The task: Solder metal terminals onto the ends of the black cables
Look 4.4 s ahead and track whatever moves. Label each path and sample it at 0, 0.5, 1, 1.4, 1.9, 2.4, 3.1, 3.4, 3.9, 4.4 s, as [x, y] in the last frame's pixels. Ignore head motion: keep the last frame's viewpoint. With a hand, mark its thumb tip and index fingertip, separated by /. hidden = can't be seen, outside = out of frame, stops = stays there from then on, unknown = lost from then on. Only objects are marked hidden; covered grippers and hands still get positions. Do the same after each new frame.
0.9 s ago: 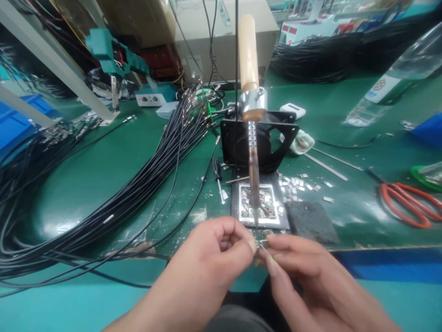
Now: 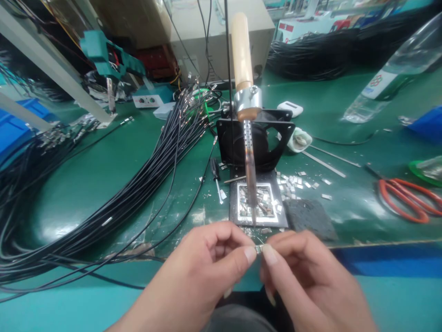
black cable with metal connector: [258, 249] [259, 256] [258, 251] [257, 242] [259, 237] [258, 231] [258, 229] [258, 230] [257, 232] [258, 234]
left hand: [262, 252]/[254, 266] [260, 259]/[255, 273] [260, 255]/[251, 263] [261, 243]/[251, 255] [264, 238]/[251, 250] [260, 233]/[248, 245] [261, 231]/[249, 242] [261, 232]/[248, 241] [259, 234]/[246, 243] [267, 234]/[246, 245]
right hand: [265, 250]/[268, 264] [265, 256]/[268, 273] [269, 256]/[268, 267] [271, 260]/[268, 260] [271, 261]/[270, 256] [268, 252]/[267, 250] [269, 250]/[265, 250] [268, 250]/[266, 251] [267, 252]/[265, 250] [271, 255]/[267, 250]

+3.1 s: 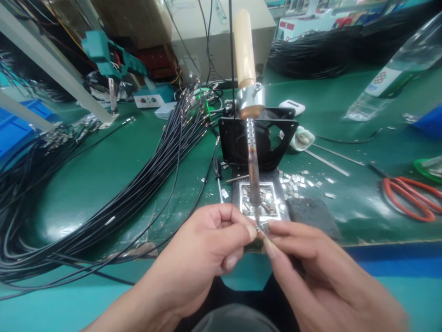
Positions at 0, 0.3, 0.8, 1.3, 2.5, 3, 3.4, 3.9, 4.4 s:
black cable with metal connector: [261, 228] [261, 228] [261, 230] [261, 232] [263, 239] [260, 247] [261, 248] [261, 237] [261, 230]
thin solder wire: [264, 235] [264, 236] [263, 238] [264, 240] [267, 249] [267, 249] [266, 248] [265, 247] [264, 238]
left hand: [264, 229]/[252, 240] [265, 230]/[251, 240] [262, 232]/[249, 242] [271, 233]/[250, 243] [271, 245]/[253, 252] [262, 249]/[250, 257] [266, 258]/[251, 258] [263, 245]/[250, 248] [264, 238]/[251, 242]

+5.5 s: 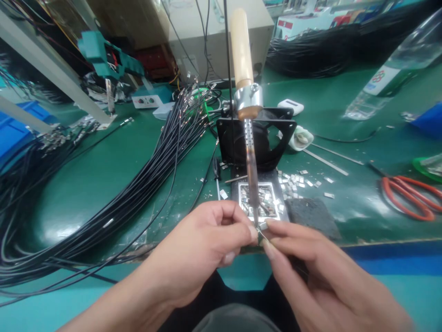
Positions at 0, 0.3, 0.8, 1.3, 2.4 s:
black cable with metal connector: [261, 227] [261, 227] [261, 229] [261, 239] [261, 263]
thin solder wire: [263, 236] [263, 236] [262, 237] [270, 236] [266, 249]
left hand: [262, 234]/[249, 239] [263, 235]/[249, 240] [262, 235]/[249, 241] [265, 248]/[252, 252] [270, 268]/[257, 274]
right hand: [278, 249]/[271, 246] [273, 251]/[270, 246] [278, 248]/[271, 247] [275, 244]/[271, 251] [274, 242]/[280, 254]

